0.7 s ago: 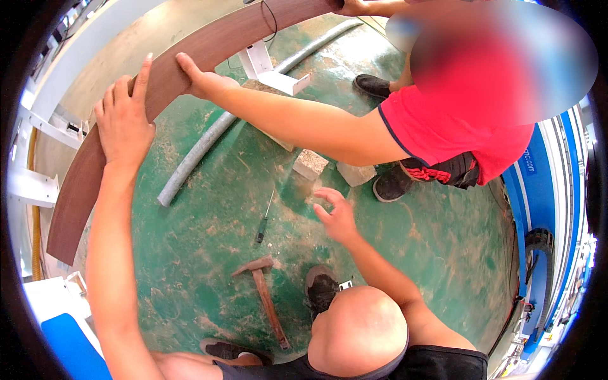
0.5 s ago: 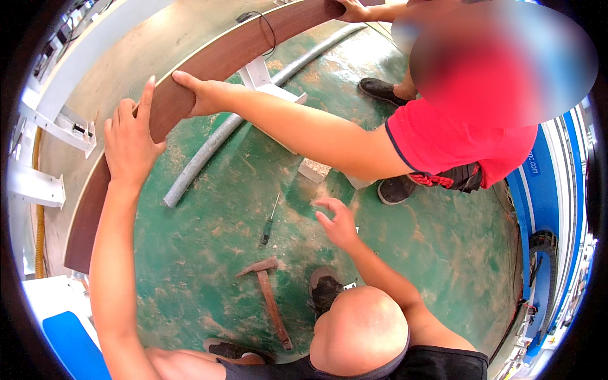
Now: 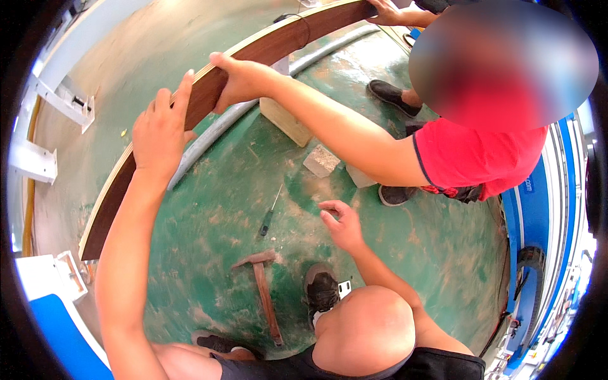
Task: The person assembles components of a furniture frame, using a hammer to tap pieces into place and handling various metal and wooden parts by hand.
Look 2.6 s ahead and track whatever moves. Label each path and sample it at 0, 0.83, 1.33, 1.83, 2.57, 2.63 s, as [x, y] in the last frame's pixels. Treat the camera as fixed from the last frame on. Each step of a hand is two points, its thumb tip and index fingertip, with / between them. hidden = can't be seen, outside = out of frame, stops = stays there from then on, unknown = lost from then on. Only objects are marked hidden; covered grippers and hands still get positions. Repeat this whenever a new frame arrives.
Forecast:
left hand: [185, 134]/[191, 74] [194, 116]/[185, 95] [160, 151]/[165, 114] [152, 150]/[168, 114] stops
right hand: [323, 214]/[322, 206] [259, 92]/[236, 47] [230, 82]/[250, 49] [225, 83]/[245, 49] [238, 210]/[224, 197] [224, 131]/[203, 109]

